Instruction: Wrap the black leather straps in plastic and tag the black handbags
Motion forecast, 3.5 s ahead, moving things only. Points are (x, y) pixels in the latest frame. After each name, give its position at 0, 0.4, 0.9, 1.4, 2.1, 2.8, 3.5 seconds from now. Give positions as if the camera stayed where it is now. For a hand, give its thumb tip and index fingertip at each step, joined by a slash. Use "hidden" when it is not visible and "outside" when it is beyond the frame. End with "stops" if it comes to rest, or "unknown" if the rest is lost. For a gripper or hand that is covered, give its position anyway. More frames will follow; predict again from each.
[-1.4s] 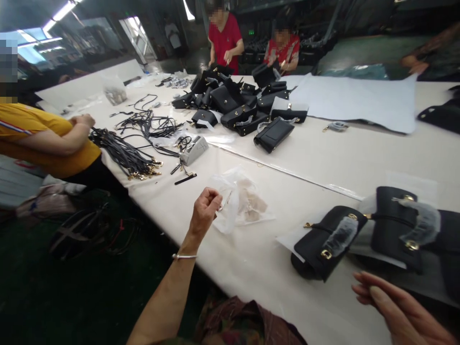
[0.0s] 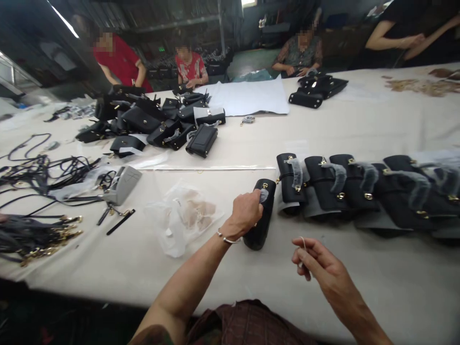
black handbag with wrapped handle: (259, 215) (249, 220) (249, 213) (251, 212) (292, 183) stops
brown paper hang tag with string: (302, 263) (295, 243) (284, 251) (272, 259) (250, 266) (250, 244) (237, 240)
left hand: (258, 203)/(260, 196) (256, 208)/(265, 216) (245, 224)/(250, 221) (245, 223)/(247, 228) (231, 230)/(229, 234) (223, 239)/(224, 243) (221, 239)/(222, 243)
right hand: (300, 247)/(295, 243) (288, 241)/(287, 230) (245, 242)/(246, 234) (245, 233)/(246, 235) (243, 250)/(250, 253) (246, 240)/(255, 242) (241, 233)/(248, 235)

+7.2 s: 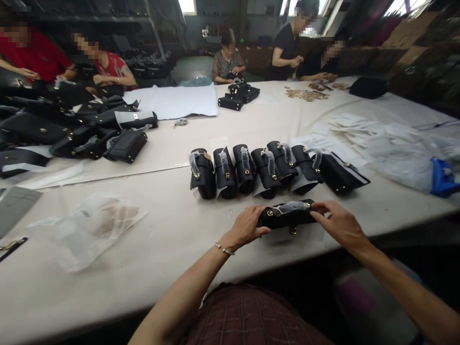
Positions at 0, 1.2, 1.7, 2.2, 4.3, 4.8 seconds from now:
black handbag with wrapped handle: (289, 218) (281, 220) (287, 227) (327, 236) (325, 215) (297, 223)
brown paper hang tag with string: hidden hidden hidden (286, 236) hidden (268, 223)
left hand: (268, 231)/(267, 209) (266, 226)/(261, 224) (259, 216)/(256, 214) (283, 232)/(281, 232) (238, 249)/(243, 248) (271, 234)/(270, 210)
right hand: (310, 214)/(309, 206) (290, 221)/(279, 214) (281, 221)/(288, 223) (335, 238)/(329, 237) (348, 197)/(338, 203) (299, 218)/(292, 214)

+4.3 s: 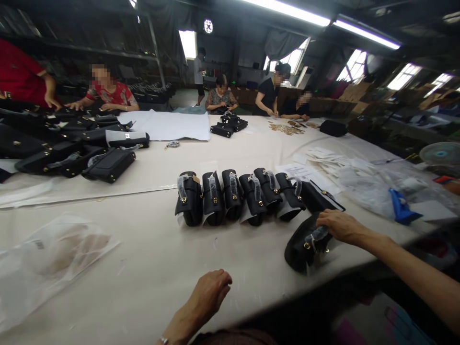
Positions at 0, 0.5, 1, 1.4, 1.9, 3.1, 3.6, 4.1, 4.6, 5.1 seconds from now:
black handbag with wrapped handle: (309, 243) (283, 254) (268, 259) (265, 261) (264, 264) (267, 268) (247, 242) (201, 263) (147, 263) (139, 250)
brown paper hang tag with string: hidden (255, 254) (240, 265) hidden hidden hidden hidden (187, 257) hidden hidden
left hand: (223, 288)/(228, 287) (258, 267)/(257, 240) (242, 250)/(243, 247) (241, 245)/(246, 242) (251, 257)/(249, 251) (250, 259)/(250, 258) (237, 275)/(238, 270) (185, 264)/(187, 262) (133, 244)/(135, 245) (121, 250)/(125, 236)
right hand: (327, 225)/(319, 231) (285, 247)/(278, 243) (267, 250)/(261, 240) (264, 256)/(258, 248) (267, 264)/(260, 260) (268, 268)/(259, 262) unknown

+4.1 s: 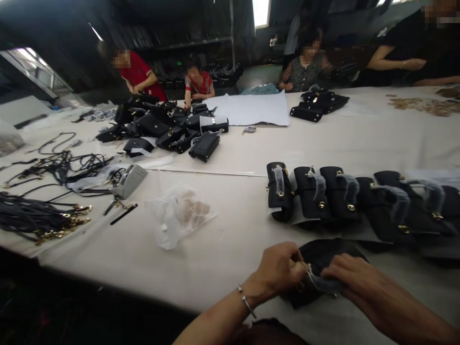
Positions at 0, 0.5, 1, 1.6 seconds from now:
black handbag with wrapped handle: (323, 273) (265, 248) (251, 230) (251, 189)
left hand: (299, 264)/(301, 263) (244, 222)/(247, 224) (227, 220)/(229, 209) (241, 194)/(241, 191)

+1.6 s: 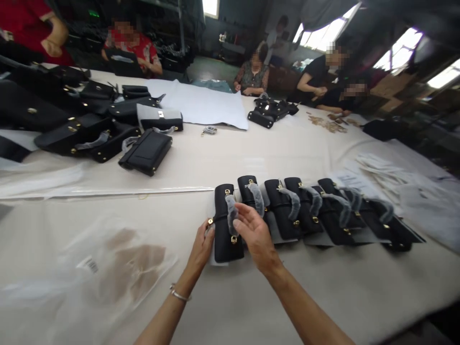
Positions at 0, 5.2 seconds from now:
left hand: (212, 228)/(210, 220) (134, 299)/(131, 292)

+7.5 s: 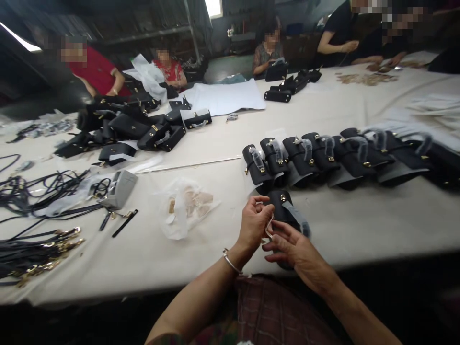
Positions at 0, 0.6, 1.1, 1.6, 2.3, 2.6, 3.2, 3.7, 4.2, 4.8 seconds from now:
brown paper hang tag with string: (270, 228) (272, 249) (276, 272) (285, 275) (297, 280) (334, 277) (323, 263) (316, 254) (293, 256) (295, 249)
left hand: (273, 206)/(267, 201) (278, 210)/(273, 208) (274, 259)/(273, 265) (290, 274)/(292, 271) (293, 273)/(297, 269) (287, 240)/(293, 240) (294, 231)/(295, 234) (284, 230)/(280, 231) (286, 244)/(283, 246) (287, 258)/(295, 252)
right hand: (270, 235)/(267, 223) (269, 234)/(274, 245) (285, 258)/(291, 271) (286, 277)/(280, 258) (297, 276)/(302, 291) (329, 254)/(328, 271) (299, 229)/(298, 236) (309, 253)/(308, 256) (298, 242)/(300, 251) (299, 244)/(301, 250)

